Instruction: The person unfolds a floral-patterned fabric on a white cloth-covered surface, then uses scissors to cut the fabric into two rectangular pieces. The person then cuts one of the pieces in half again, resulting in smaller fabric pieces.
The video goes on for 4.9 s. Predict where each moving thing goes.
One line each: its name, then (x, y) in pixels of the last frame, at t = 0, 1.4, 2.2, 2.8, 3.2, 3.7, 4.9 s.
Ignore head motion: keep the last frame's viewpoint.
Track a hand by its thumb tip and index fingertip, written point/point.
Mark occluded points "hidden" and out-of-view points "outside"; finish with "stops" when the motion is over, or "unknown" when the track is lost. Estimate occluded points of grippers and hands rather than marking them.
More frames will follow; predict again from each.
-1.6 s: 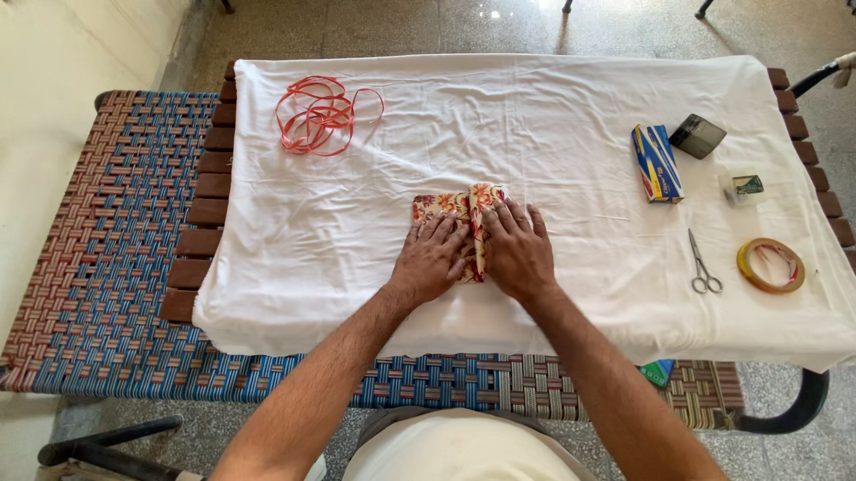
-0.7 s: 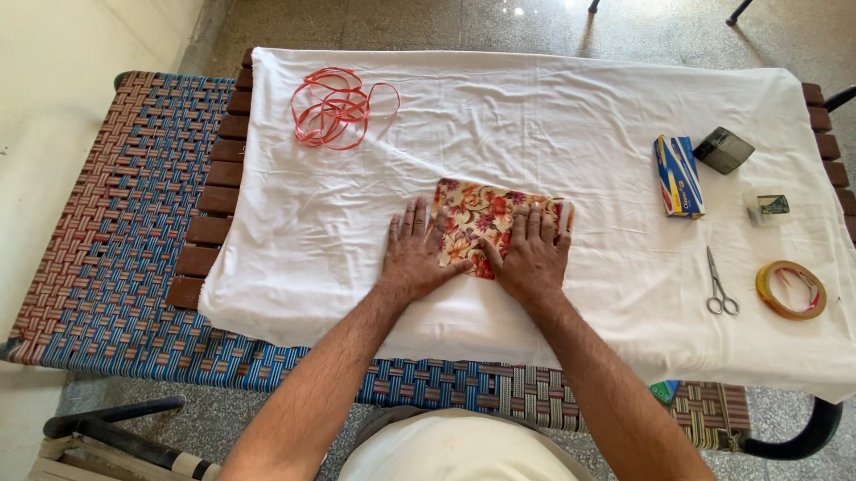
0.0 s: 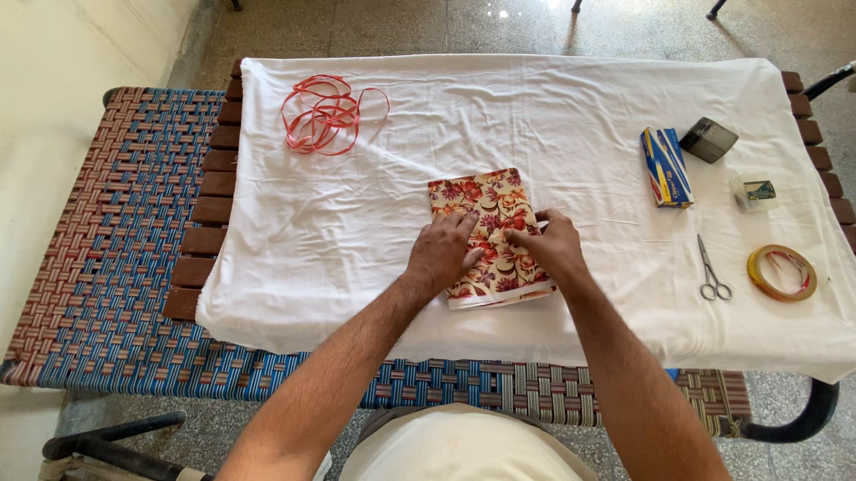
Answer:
floral-patterned sheet: (491, 238) (461, 215) (473, 214) (469, 231) (467, 229) (463, 227) (470, 230)
left hand: (479, 257)/(469, 220) (466, 194)/(459, 193) (445, 201)/(444, 182) (356, 229)/(344, 191) (452, 236)/(451, 204) (443, 244)/(425, 197) (370, 214)/(345, 175)
right hand: (507, 233)/(529, 225) (476, 211)/(479, 215) (505, 198)/(500, 196) (554, 227)/(554, 219) (465, 229)/(469, 194) (467, 237)/(478, 193) (466, 243)/(464, 239)

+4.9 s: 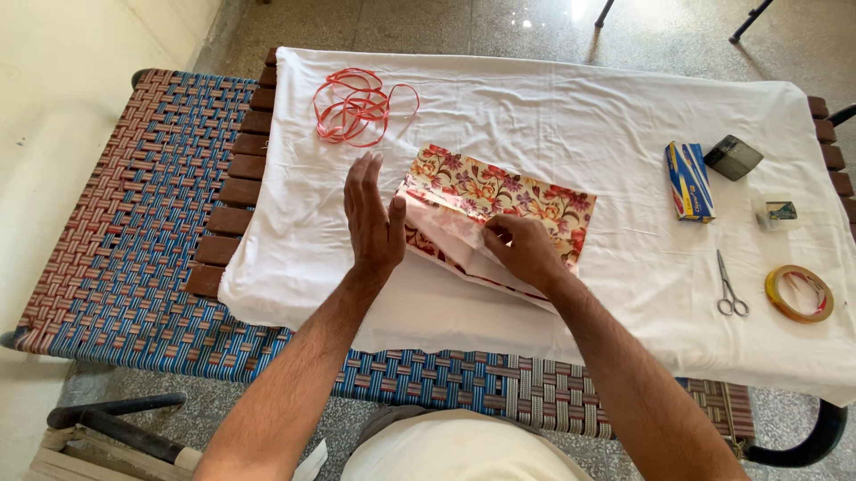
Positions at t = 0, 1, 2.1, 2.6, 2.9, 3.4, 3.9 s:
floral-patterned sheet: (492, 222) (496, 195) (510, 184) (513, 181) (508, 182) (473, 190) (468, 216)
left hand: (399, 197)/(376, 157) (437, 234)/(424, 213) (474, 233)/(455, 205) (482, 223)/(454, 190) (505, 243)/(505, 238) (503, 236)/(493, 228) (502, 224)/(495, 224)
right hand: (487, 234)/(485, 231) (534, 199)/(555, 168) (542, 201)/(577, 154) (544, 202)/(586, 161) (557, 196)/(600, 162) (503, 250)/(513, 231) (513, 249)/(523, 237)

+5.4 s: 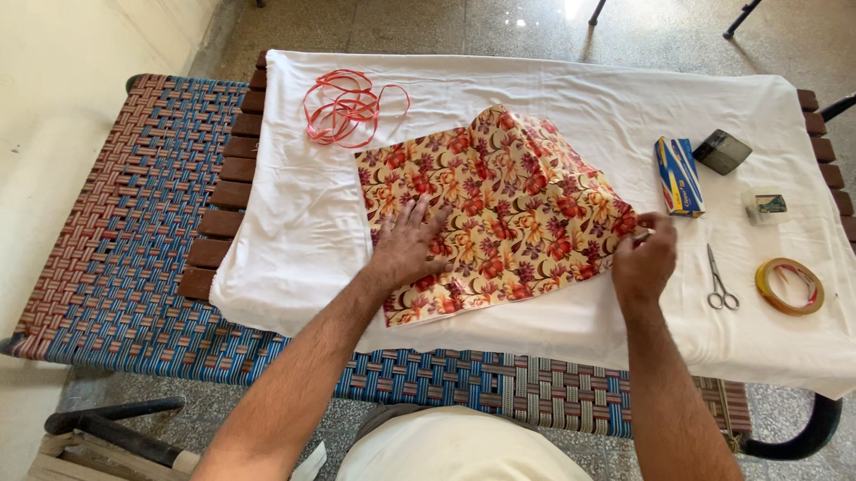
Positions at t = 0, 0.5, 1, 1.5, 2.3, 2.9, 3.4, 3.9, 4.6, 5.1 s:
floral-patterned sheet: (490, 216) (482, 219) (491, 212) (490, 209) (496, 198) (500, 201) (493, 205) (488, 198) (468, 145) (489, 201)
left hand: (453, 270)/(448, 207) (417, 277)/(435, 224) (424, 251)/(424, 205) (435, 243)/(432, 195) (443, 223)/(438, 211) (446, 222)/(436, 224) (429, 211)/(415, 192) (433, 190)/(417, 160) (388, 183)/(378, 169) (411, 210)/(399, 180)
right hand: (627, 236)/(641, 220) (495, 245)/(505, 196) (480, 255)/(505, 204) (469, 293)/(479, 231) (471, 276)/(476, 246) (459, 221)/(466, 221) (462, 199)/(463, 203) (439, 233)/(454, 191) (543, 160)/(531, 146) (558, 210)/(583, 187)

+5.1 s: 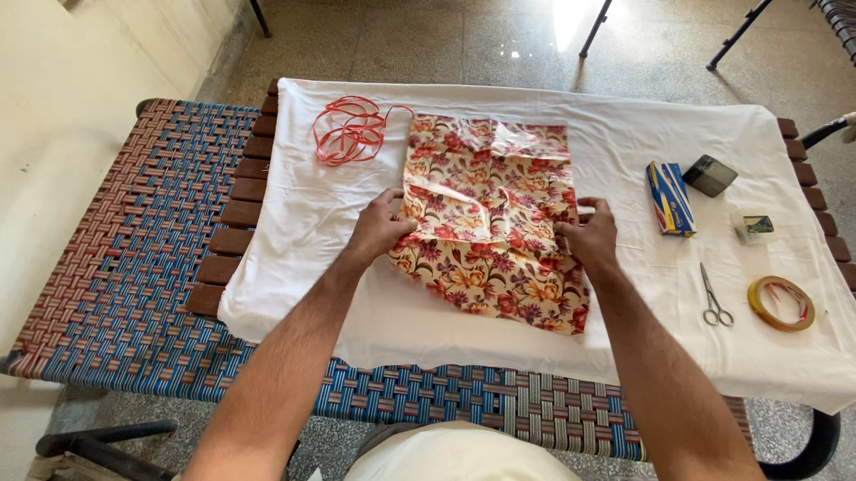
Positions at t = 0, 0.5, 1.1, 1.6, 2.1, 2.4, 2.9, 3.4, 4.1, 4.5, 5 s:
floral-patterned sheet: (490, 216) (486, 227) (488, 209) (475, 183) (479, 191) (480, 151) (445, 159) (454, 139) (449, 138) (441, 145) (452, 205)
left hand: (414, 224)/(402, 196) (431, 229)/(416, 197) (421, 217)/(408, 199) (375, 165)/(400, 160) (425, 194)/(416, 183) (383, 160)/(358, 130) (373, 171)/(351, 162) (422, 199)/(415, 209) (477, 227)/(478, 221) (408, 240)/(402, 234) (289, 259)/(284, 228)
right hand: (556, 225)/(580, 203) (544, 218)/(562, 206) (556, 197)/(563, 191) (546, 190)/(543, 183) (538, 204)/(533, 199) (575, 184)/(575, 169) (592, 211)/(551, 198) (519, 233)/(515, 226) (521, 226)/(518, 213) (548, 236)/(547, 221) (628, 243)/(630, 221)

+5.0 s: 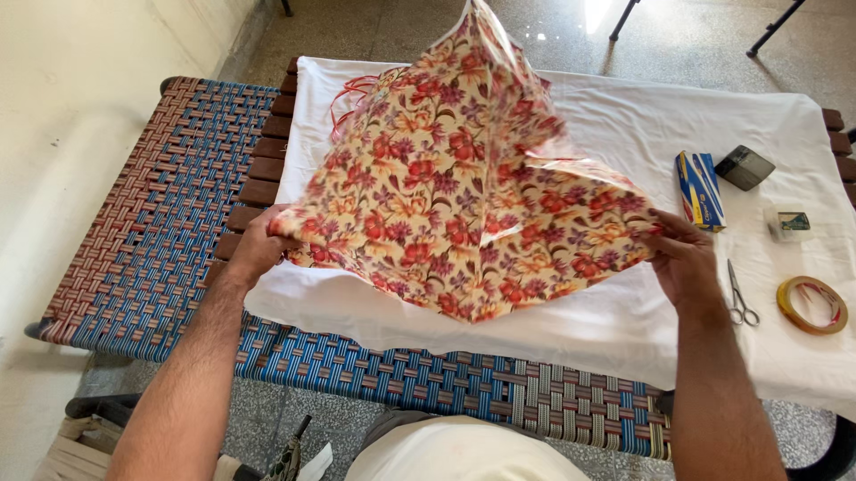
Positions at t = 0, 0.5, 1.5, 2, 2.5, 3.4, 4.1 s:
left hand: (303, 241)/(299, 210) (314, 235)/(310, 232) (549, 283)/(549, 257) (637, 331)/(646, 288) (638, 334)/(646, 289) (643, 341)/(648, 289) (650, 345)/(653, 283)
right hand: (651, 234)/(655, 211) (663, 261)/(673, 257) (683, 293)/(685, 284) (664, 301)/(666, 285) (668, 289)/(675, 285) (672, 293)/(675, 287) (670, 291)/(674, 279)

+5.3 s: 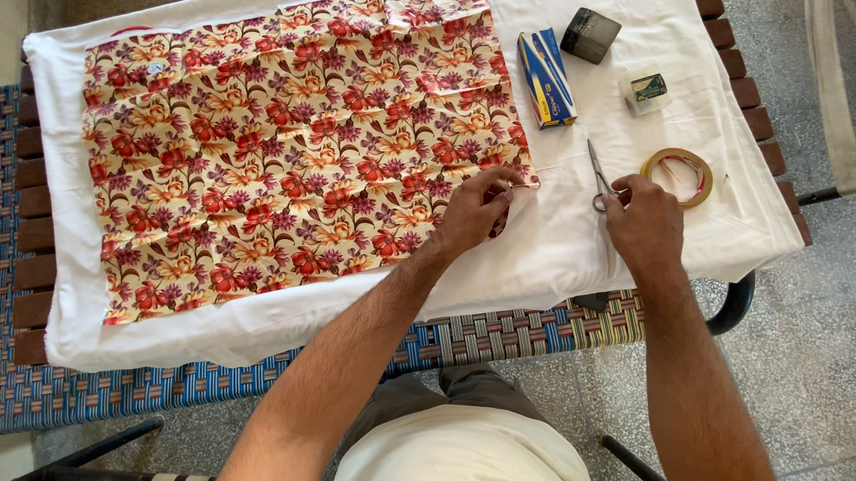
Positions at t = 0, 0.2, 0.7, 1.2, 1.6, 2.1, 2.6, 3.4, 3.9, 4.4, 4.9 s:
small metal scissors: (601, 180) (598, 181) (561, 205) (532, 179) (538, 171) (576, 163) (575, 194) (578, 184) (385, 242) (336, 272) (332, 250)
left hand: (513, 197)/(517, 183) (509, 197)/(506, 191) (500, 187)/(501, 188) (498, 188)/(505, 190) (495, 190)/(499, 192) (492, 202)/(479, 203) (530, 216)/(513, 212) (462, 218)/(457, 196) (309, 295)/(295, 250) (315, 290)/(309, 264) (320, 294)/(308, 229)
right hand: (602, 198)/(616, 189) (602, 200)/(613, 184) (550, 231)/(551, 221) (523, 198)/(538, 174) (523, 193)/(533, 177) (548, 185)/(558, 169) (559, 205)/(566, 196) (553, 210)/(559, 192) (369, 273)/(385, 249) (342, 293)/(351, 263) (338, 291)/(350, 236)

